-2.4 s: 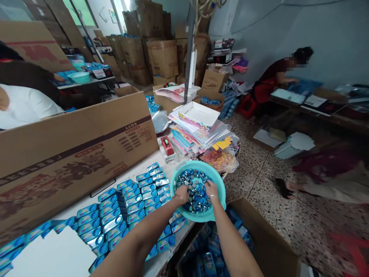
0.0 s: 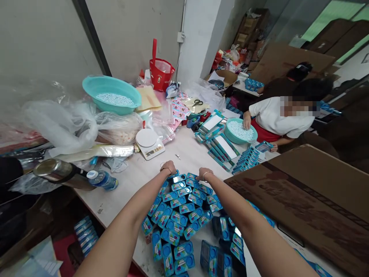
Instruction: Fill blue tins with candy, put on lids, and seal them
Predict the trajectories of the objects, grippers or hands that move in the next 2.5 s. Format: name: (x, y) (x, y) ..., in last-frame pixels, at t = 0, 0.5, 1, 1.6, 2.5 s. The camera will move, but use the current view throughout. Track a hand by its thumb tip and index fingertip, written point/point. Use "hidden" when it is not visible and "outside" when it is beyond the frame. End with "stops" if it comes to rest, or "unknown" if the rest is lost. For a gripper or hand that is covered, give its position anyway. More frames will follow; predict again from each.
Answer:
handful of small round lids: hidden hidden (158, 189) (137, 219) (143, 213)
left hand: (174, 175)/(173, 172) (176, 171)/(173, 170) (162, 185)/(162, 185) (142, 211)/(139, 207) (148, 204)/(144, 205)
right hand: (196, 180)/(199, 178) (196, 180)/(200, 177) (201, 170)/(202, 171) (183, 176)/(180, 171) (184, 179)/(183, 173)

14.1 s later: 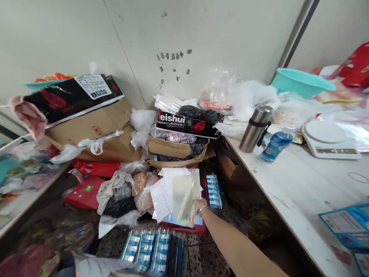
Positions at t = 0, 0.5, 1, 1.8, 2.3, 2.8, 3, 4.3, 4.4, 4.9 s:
holographic sticker sheet: hidden hidden (252, 264) hidden hidden hidden hidden outside outside outside

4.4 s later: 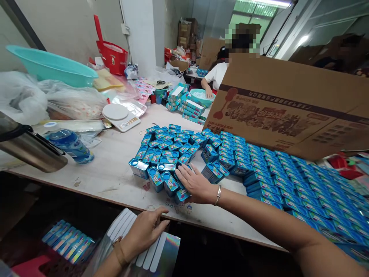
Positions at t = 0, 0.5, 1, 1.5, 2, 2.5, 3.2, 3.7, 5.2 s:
holographic sticker sheet: (141, 248) (165, 237) (170, 235) (216, 237) (243, 238) (205, 240) (177, 256) (203, 257) (139, 235)
blue candy tin: (183, 195) (185, 179) (186, 180) (186, 180) (186, 180) (186, 180) (208, 206) (227, 207) hidden
blue candy tin: (211, 173) (204, 190) (207, 186) (208, 182) (229, 189) (237, 189) (237, 189) (237, 189) hidden
blue candy tin: (220, 169) (220, 169) (220, 169) (209, 168) hidden hidden hidden hidden hidden
left hand: (167, 220)/(170, 213) (190, 213)/(179, 192) (199, 211)/(192, 189) (221, 197)/(213, 197) (239, 198)/(237, 198) (212, 211)/(213, 208) (183, 214)/(181, 208) (207, 215)/(202, 204) (160, 194)/(150, 175)
right hand: (182, 202)/(173, 172) (211, 186)/(190, 188) (210, 182)/(201, 189) (201, 173)/(203, 168) (215, 185)/(211, 182) (202, 187)/(199, 179) (209, 210)/(210, 203) (229, 213)/(224, 198) (172, 187)/(165, 174)

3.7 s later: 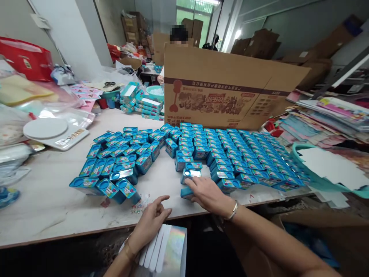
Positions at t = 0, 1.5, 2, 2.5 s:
holographic sticker sheet: (160, 250) (80, 264) stops
blue candy tin: (111, 191) (108, 195) (127, 199) hidden
left hand: (170, 208)/(168, 198) (119, 205)/(108, 189) (127, 207)/(110, 189) unknown
right hand: (193, 197)/(186, 184) (133, 193)/(122, 182) (123, 174)/(124, 168) (115, 176)/(123, 172)

